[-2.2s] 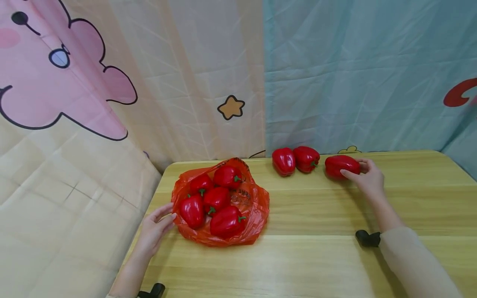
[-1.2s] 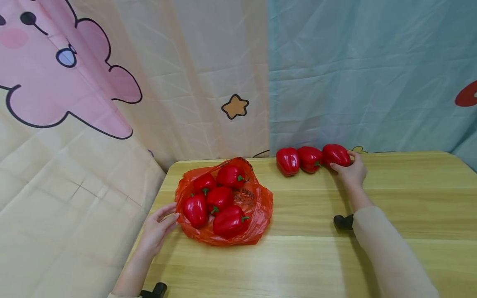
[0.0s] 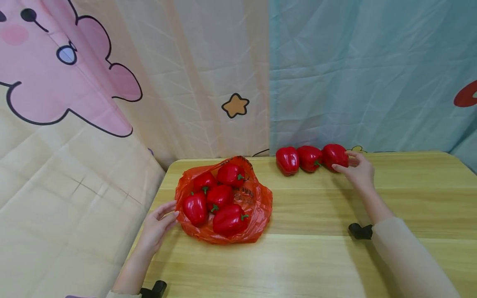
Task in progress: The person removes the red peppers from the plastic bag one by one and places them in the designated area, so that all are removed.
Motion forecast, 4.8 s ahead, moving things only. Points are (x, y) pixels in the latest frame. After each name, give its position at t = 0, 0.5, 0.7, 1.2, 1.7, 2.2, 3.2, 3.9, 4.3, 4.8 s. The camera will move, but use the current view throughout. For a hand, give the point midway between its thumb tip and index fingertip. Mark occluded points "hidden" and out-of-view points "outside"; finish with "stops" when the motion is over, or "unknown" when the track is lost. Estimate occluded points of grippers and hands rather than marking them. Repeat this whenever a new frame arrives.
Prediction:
right hand: (340, 157) (317, 167) (305, 174) (278, 191) (252, 204) (238, 213) (230, 220) (230, 220) (230, 218) (233, 214)

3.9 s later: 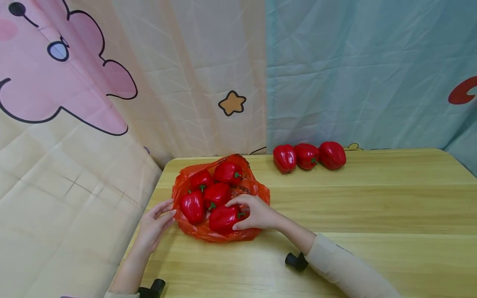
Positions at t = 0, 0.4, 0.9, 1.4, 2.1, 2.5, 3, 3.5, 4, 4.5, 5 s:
red bell pepper: (226, 219) (226, 218) (227, 215) (230, 207) (244, 202) (257, 199) (273, 195) (286, 193) (292, 192) (294, 189) (293, 185)
right hand: (227, 218) (228, 217) (230, 213) (234, 208) (250, 203) (263, 200) (280, 197) (292, 193) (297, 190) (300, 187) (298, 183)

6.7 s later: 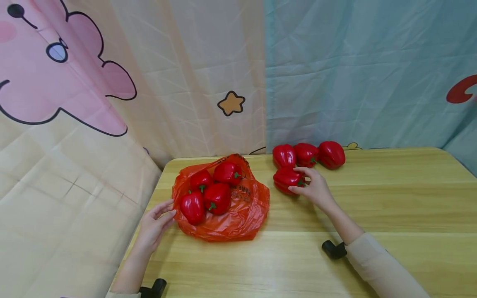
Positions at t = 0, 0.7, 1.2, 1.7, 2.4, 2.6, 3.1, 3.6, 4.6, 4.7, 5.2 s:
right hand: (291, 178) (292, 177) (288, 174) (276, 172) (241, 172) (235, 168) (224, 163) (221, 168) (222, 174) stops

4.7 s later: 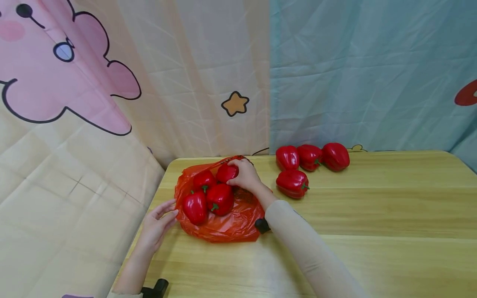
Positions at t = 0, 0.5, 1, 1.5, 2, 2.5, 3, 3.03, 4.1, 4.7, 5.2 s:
red bell pepper: (229, 175) (229, 173) (230, 172) (230, 171) (229, 172) (230, 174) (237, 177) (238, 178) (264, 176) (289, 176) (307, 180)
right hand: (225, 174) (226, 173) (227, 172) (229, 170) (228, 171) (232, 174) (239, 176) (240, 176) (270, 176) (295, 176) (313, 180)

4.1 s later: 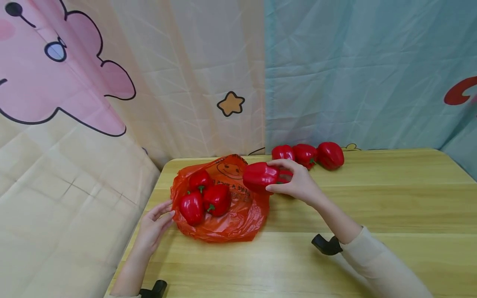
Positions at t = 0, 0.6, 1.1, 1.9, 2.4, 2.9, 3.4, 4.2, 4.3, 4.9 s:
red bell pepper: (260, 175) (284, 176) (303, 179) (323, 185) (326, 186) (326, 187) (322, 185) (317, 178) stops
right hand: (266, 176) (291, 175) (309, 179) (330, 184) (332, 185) (332, 184) (328, 181) (320, 175) stops

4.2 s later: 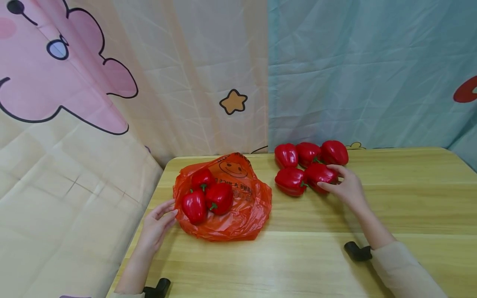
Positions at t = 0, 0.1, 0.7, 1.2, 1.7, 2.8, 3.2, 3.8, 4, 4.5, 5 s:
right hand: (323, 174) (323, 174) (322, 173) (320, 170) (307, 167) (243, 180) (228, 189) (220, 191) (218, 192) (215, 196) (214, 198)

